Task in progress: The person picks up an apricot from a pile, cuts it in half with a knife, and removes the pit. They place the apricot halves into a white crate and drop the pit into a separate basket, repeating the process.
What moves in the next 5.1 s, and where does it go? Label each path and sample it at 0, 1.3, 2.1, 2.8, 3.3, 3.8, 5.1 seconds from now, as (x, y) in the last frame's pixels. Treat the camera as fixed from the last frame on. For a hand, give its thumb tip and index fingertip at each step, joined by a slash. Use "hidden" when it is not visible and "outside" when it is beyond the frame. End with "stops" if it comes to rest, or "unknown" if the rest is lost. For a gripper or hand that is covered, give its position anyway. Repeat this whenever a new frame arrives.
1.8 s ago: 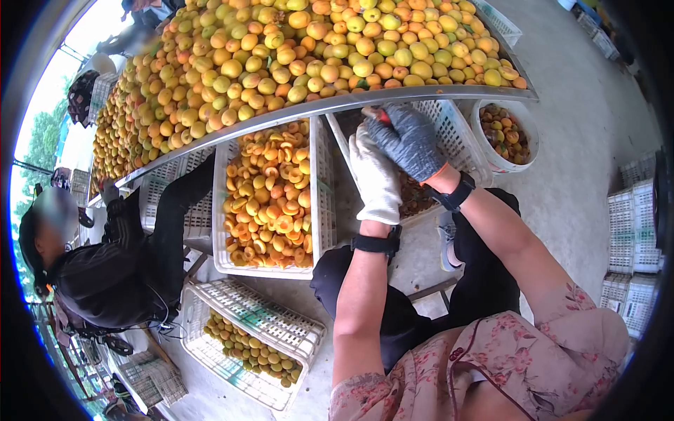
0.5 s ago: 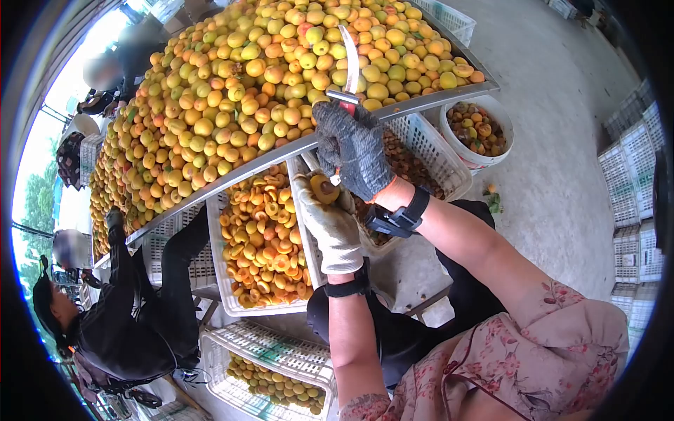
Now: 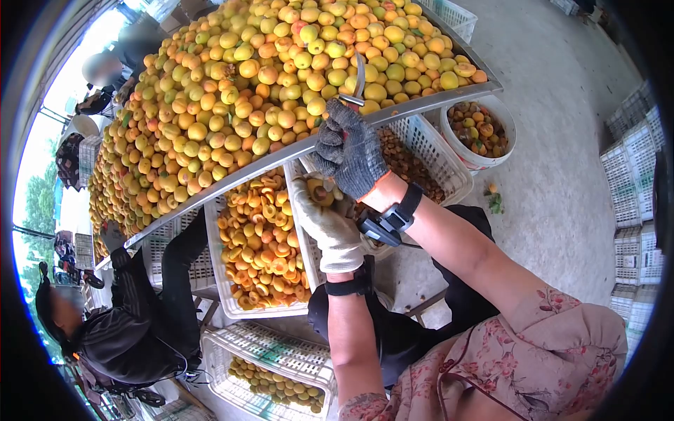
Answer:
red-handled curved knife: (353, 100) (357, 96) (245, 141) (302, 196) (301, 178) (310, 176) (320, 172)
yellow-green apricot: hidden (338, 102) (246, 167) (268, 185) (276, 172) (292, 169) (296, 165)
left hand: (292, 182)/(314, 181) (304, 164)/(305, 168) (234, 197)/(235, 184) (253, 199)/(258, 170) (274, 182)/(270, 162) (275, 175)/(291, 161) (279, 172)/(299, 154)
right hand: (334, 106)/(337, 124) (349, 103)/(356, 107) (253, 173)/(244, 153) (310, 208)/(311, 191) (309, 186)/(308, 183) (315, 181)/(317, 178) (328, 185)/(327, 172)

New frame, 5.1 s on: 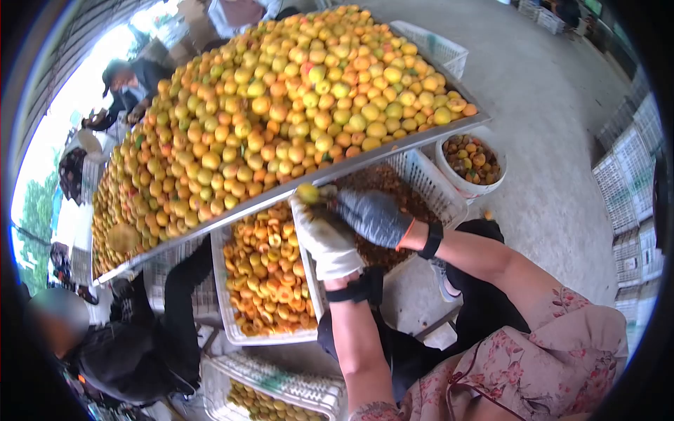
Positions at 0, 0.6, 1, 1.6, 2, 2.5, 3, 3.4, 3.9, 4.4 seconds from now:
red-handled curved knife: (331, 200) (349, 161) (346, 173) (343, 176) (340, 189) (360, 154) (350, 153) (268, 169) (340, 144) (356, 140)
yellow-green apricot: (309, 194) hidden hidden hidden hidden (338, 210) (300, 226) (262, 250) (324, 228) (335, 215)
left hand: (294, 199)/(311, 184) (353, 194)/(342, 180) (339, 195)/(334, 186) (324, 201)/(325, 191) (338, 191)/(337, 175) (320, 199)/(340, 196) (273, 223)/(305, 211) (244, 250)/(261, 238) (294, 219)/(318, 216) (313, 207)/(327, 193)
right hand: (338, 211)/(336, 201) (351, 176)/(343, 178) (341, 178)/(342, 182) (337, 185)/(342, 186) (340, 197)/(343, 184) (360, 163)/(353, 171) (348, 170)/(335, 175) (258, 180)/(263, 194) (318, 158)/(318, 159) (339, 156)/(332, 152)

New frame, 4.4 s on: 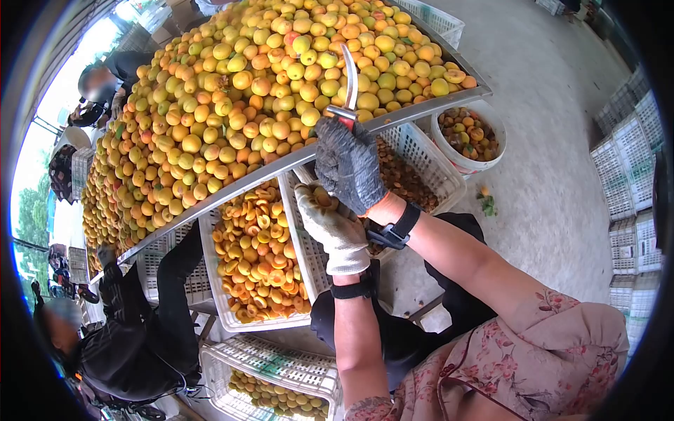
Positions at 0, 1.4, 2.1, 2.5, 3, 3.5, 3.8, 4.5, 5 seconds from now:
red-handled curved knife: (344, 113) (360, 104) (335, 175) (262, 129) (281, 168) (307, 196) (312, 194) (318, 189) (322, 190)
yellow-orange apricot: hidden hidden hidden hidden (260, 195) (278, 190) (284, 186) (300, 183) (300, 181)
left hand: (298, 189)/(314, 172) (293, 176)/(330, 173) (243, 212)/(223, 218) (250, 209)/(245, 203) (256, 212)/(251, 192) (274, 201)/(266, 181) (282, 194)/(278, 179) (284, 190)/(296, 174) (283, 186)/(293, 169)
right hand: (325, 132)/(317, 128) (350, 118)/(350, 129) (329, 189)/(339, 175) (271, 131)/(268, 124) (284, 198)/(275, 167) (319, 202)/(318, 195) (321, 200)/(324, 202) (323, 196)/(322, 196) (329, 197)/(331, 193)

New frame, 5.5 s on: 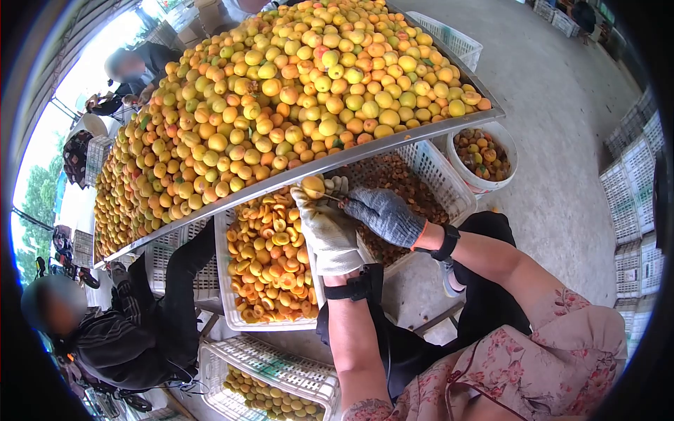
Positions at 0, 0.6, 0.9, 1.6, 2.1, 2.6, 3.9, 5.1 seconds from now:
red-handled curved knife: (341, 200) (364, 163) (349, 171) (295, 159) (369, 123) (386, 116) (353, 181) (317, 173)
yellow-orange apricot: (313, 186) hidden hidden (294, 232) (342, 206) (355, 199) (342, 208) hidden
left hand: (291, 190)/(316, 178) (358, 185)/(354, 179) (327, 192)/(339, 181) (271, 231)/(295, 225) (315, 200)/(344, 195) (334, 187)/(356, 183) (327, 201)/(335, 196) (261, 201)/(280, 185)
right hand: (348, 212)/(349, 202) (360, 164)/(359, 171) (345, 182)/(357, 178) (289, 165)/(292, 172) (353, 131)/(347, 143) (369, 123)/(373, 139) (355, 197)/(358, 182) (319, 204)/(320, 180)

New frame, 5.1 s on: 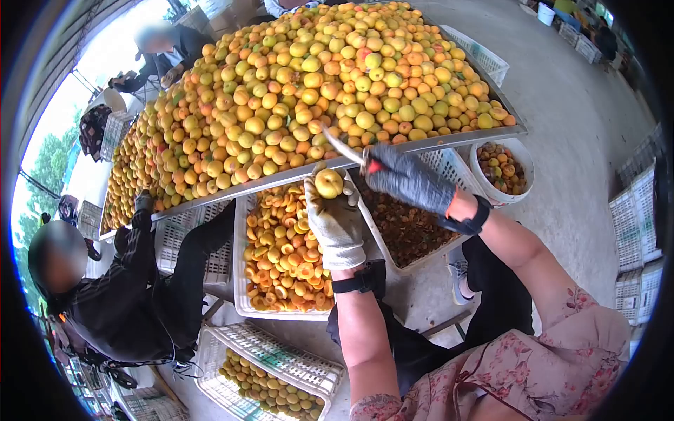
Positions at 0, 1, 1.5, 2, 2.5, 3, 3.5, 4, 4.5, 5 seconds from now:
red-handled curved knife: (365, 161) (392, 187) (389, 183) (392, 182) (395, 181) (418, 179) (427, 161) (383, 173) (377, 174) (402, 152)
yellow apricot: (329, 183) (373, 172) (378, 168) (377, 170) (381, 170) (360, 171) hidden hidden hidden (362, 207)
left hand: (306, 182)/(326, 170) (350, 174)/(368, 156) (363, 172)/(386, 164) (359, 167)/(371, 159) (375, 167)/(380, 163) (358, 163)/(363, 156) (408, 175)/(399, 165) (373, 185)/(388, 178) (372, 192)/(382, 187) (341, 194)/(378, 195)
right hand: (365, 189)/(366, 169) (397, 193)/(390, 199) (396, 185)/(389, 191) (398, 186)/(396, 191) (400, 186)/(396, 189) (422, 187)/(415, 183) (419, 160)/(411, 166) (382, 184)/(390, 180) (375, 187)/(383, 181) (401, 168)/(391, 166)

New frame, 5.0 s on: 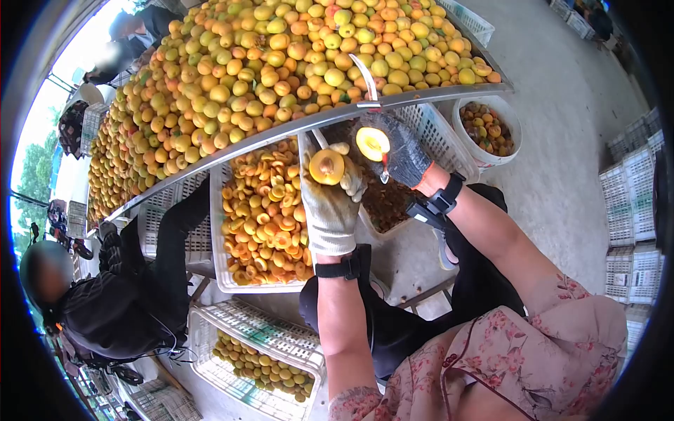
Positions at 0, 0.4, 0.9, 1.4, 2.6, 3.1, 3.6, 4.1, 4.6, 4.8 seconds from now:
red-handled curved knife: (371, 105) (285, 130) (353, 77) (399, 69) (371, 62) (372, 68) (389, 73) (392, 67) (368, 72) (354, 74)
yellow apricot: (326, 166) (255, 205) (328, 179) (363, 158) (367, 153) (359, 156) (358, 154) (376, 155) (368, 156) (367, 156)
apricot half: (372, 143) (294, 168) hidden hidden hidden hidden hidden hidden hidden hidden
left hand: (303, 153)/(344, 151) (228, 202)/(259, 184) (294, 168)/(333, 166) (336, 143)/(355, 145) (341, 136)/(360, 138) (335, 141)/(350, 141) (330, 139)/(347, 138) (352, 135)/(367, 143) (348, 137)/(366, 145) (345, 136)/(363, 145)
right hand: (370, 123)/(359, 121) (288, 145)/(288, 149) (336, 85)/(333, 106) (385, 73)/(380, 89) (360, 74)/(356, 82) (353, 76)/(360, 90) (370, 78)/(375, 94) (374, 78)/(370, 88) (352, 81)/(345, 90) (338, 86)/(334, 90)

